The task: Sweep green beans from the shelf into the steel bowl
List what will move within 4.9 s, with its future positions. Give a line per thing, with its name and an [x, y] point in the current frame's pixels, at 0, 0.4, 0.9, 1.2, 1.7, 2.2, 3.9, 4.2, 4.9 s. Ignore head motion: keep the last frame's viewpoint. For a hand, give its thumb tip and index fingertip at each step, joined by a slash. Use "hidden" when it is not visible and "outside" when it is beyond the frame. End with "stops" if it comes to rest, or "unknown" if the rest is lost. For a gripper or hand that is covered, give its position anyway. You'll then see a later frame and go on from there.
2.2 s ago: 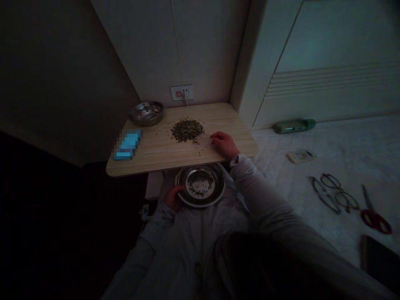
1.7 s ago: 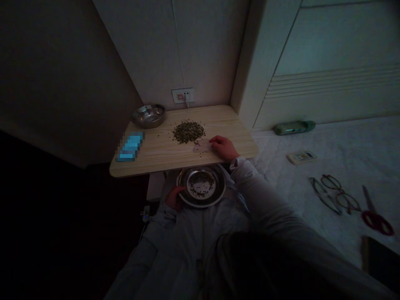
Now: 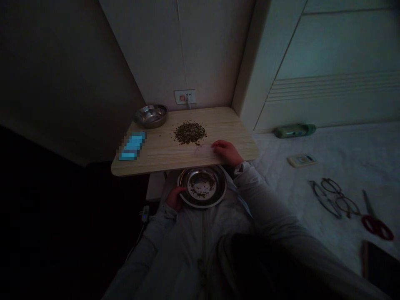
clear plastic scraper: [204, 150] [208, 140] [205, 141] [204, 142] [204, 144] [204, 144] [202, 151] stops
right hand: [215, 150]/[211, 149] [217, 140]/[213, 137] [215, 141]/[211, 138] [214, 142]/[210, 140] [215, 142]/[211, 141] [215, 142]/[211, 141] [213, 148]/[208, 148] stops

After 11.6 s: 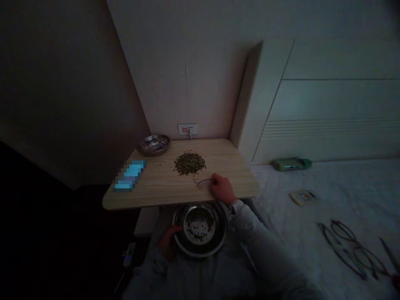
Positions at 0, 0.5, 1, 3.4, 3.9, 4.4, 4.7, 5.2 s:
clear plastic scraper: [204, 184] [203, 186] [201, 192] [203, 183] [203, 188] [203, 190] [201, 193] [201, 199]
right hand: [213, 184]/[211, 185] [214, 188]/[211, 188] [212, 194]/[209, 194] [214, 186]/[210, 186] [213, 190]/[210, 190] [213, 192]/[210, 193] [213, 195]/[208, 195] [211, 197]/[208, 199]

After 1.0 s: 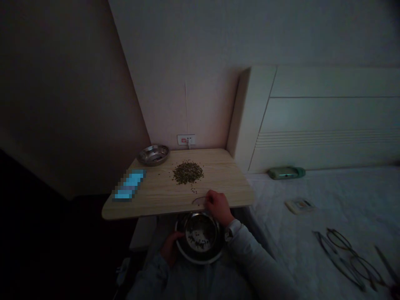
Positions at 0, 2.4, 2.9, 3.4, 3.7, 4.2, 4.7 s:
clear plastic scraper: [199, 201] [201, 192] [201, 197] [201, 199] [199, 202] [199, 208] [199, 187]
right hand: [210, 202]/[207, 202] [211, 194]/[208, 195] [211, 199]/[207, 199] [211, 201]/[208, 202] [211, 203]/[206, 204] [209, 206]/[206, 208] [208, 192]/[206, 192]

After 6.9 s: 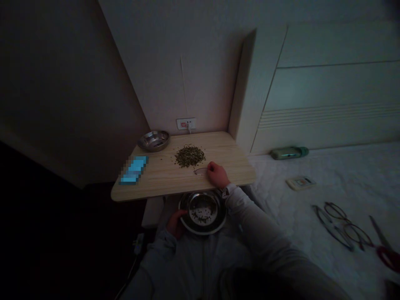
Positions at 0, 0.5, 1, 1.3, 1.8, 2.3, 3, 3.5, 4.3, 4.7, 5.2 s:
clear plastic scraper: [201, 171] [203, 167] [209, 170] [208, 171] [204, 176] [201, 180] [200, 181] [205, 172] stops
right hand: [209, 171]/[207, 172] [211, 169]/[212, 169] [218, 171]/[217, 171] [216, 172]/[215, 173] [213, 176]/[212, 177] [210, 180]/[212, 182] [210, 180]/[211, 183] [214, 172]/[215, 175] [212, 171]/[210, 171] stops

